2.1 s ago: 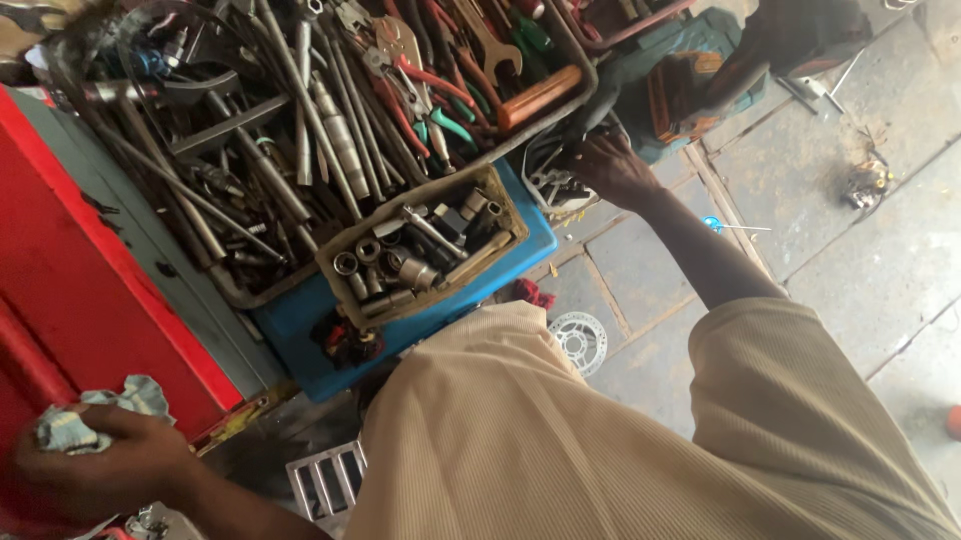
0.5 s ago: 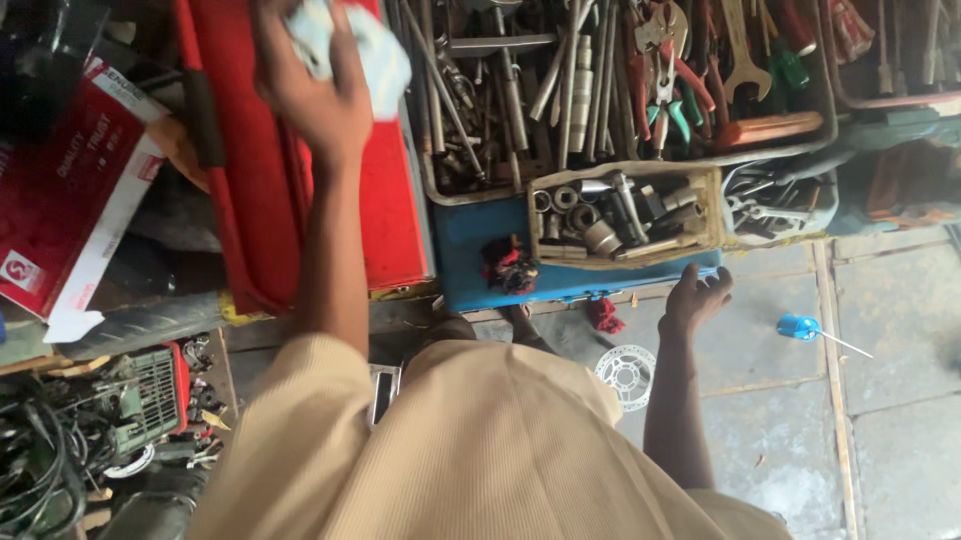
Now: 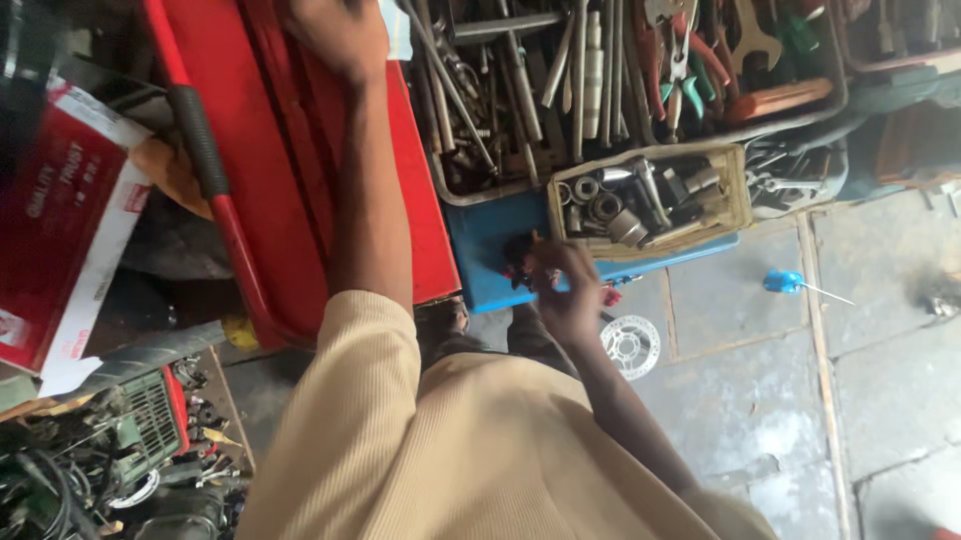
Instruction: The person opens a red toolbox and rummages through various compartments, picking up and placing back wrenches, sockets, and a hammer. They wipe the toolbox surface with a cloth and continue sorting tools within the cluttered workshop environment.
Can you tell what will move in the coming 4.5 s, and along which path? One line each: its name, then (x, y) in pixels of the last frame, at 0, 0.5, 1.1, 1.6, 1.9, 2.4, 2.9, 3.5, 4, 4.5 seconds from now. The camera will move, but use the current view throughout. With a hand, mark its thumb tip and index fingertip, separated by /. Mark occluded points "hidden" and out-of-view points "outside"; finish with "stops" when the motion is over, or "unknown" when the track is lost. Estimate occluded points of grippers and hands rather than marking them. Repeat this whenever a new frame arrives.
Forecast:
hammer-shaped steel socket wrench: (435, 83) (435, 83) (435, 83) (435, 83) (445, 48) (451, 64) (457, 55) (558, 30) (559, 40) (594, 51)
right hand: (545, 261)/(545, 252) (483, 165)/(491, 152) (447, 144)/(464, 124) (434, 137)/(463, 134) (445, 141)/(458, 142) (455, 157)/(480, 151) (468, 140)/(487, 157) (531, 147)/(547, 149) (553, 136)/(569, 127) (529, 166)/(543, 162)

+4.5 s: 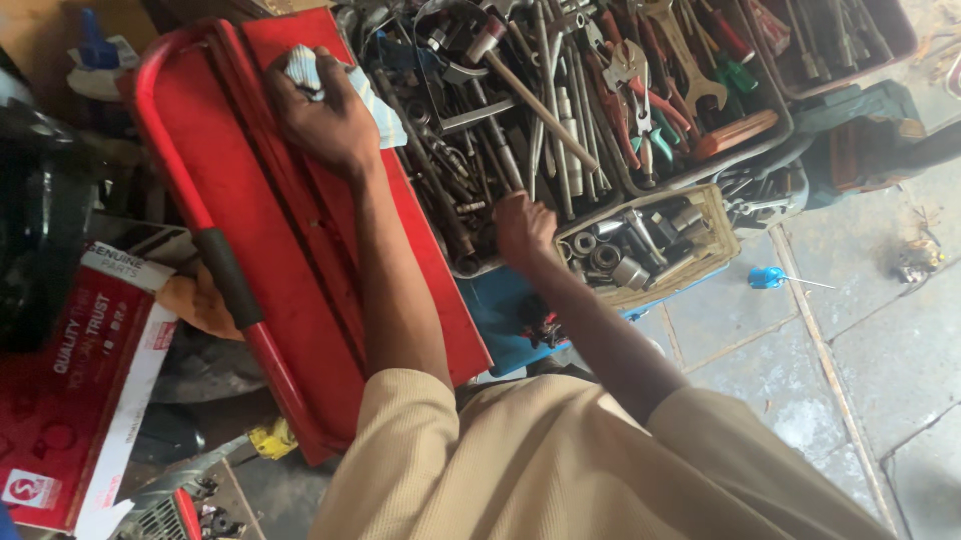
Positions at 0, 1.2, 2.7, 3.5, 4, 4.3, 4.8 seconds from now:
light blue striped cloth: (351, 90) (359, 88) (343, 84) (367, 80) (367, 80) (368, 77) (359, 80)
hammer-shaped steel socket wrench: (533, 102) (533, 102) (533, 102) (533, 102) (552, 100) (515, 104) (517, 90)
long thin steel rod wrench: (538, 135) (549, 10) (386, 29) (436, 136) stops
L-shaped tubular socket wrench: (534, 108) (534, 108) (534, 108) (565, 86) (555, 107) stops
left hand: (319, 55)/(308, 55) (336, 55)/(322, 55) (311, 55)/(302, 57) (332, 40)/(326, 46) stops
right hand: (507, 212)/(519, 206) (554, 77)/(565, 66) (423, 120)/(428, 100) (541, 160)/(539, 141) (628, 148)/(623, 140) (554, 187)/(555, 182) (552, 142)/(555, 155)

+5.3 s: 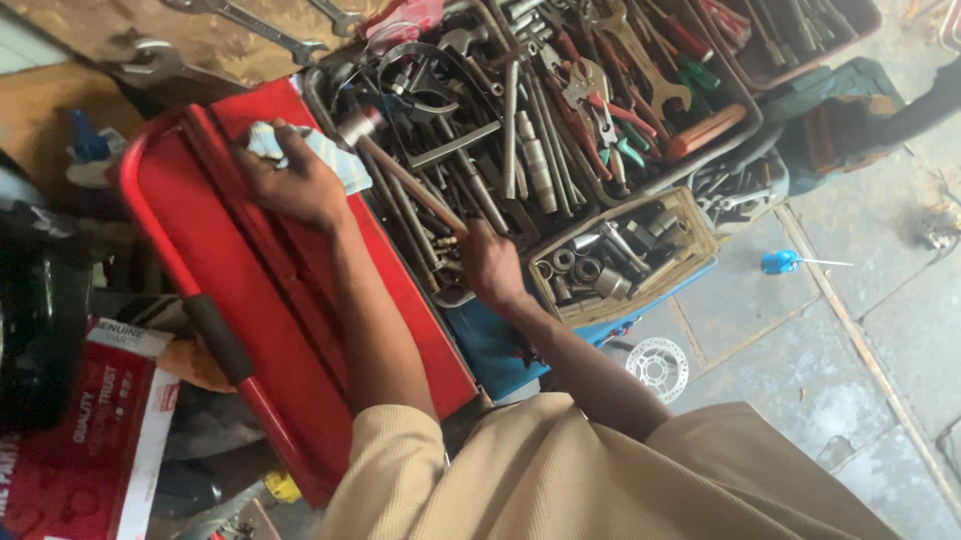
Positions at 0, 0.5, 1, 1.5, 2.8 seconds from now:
hammer-shaped steel socket wrench: (408, 180) (414, 199) (423, 197) stops
left hand: (276, 122)/(270, 126) (275, 122)/(266, 124) (275, 113)/(264, 119) (260, 102)/(248, 104) (280, 118)/(264, 125)
right hand: (464, 234)/(472, 236) (469, 268)/(483, 267) (625, 220)/(627, 220) (615, 264)/(619, 264) (662, 111)/(674, 103)

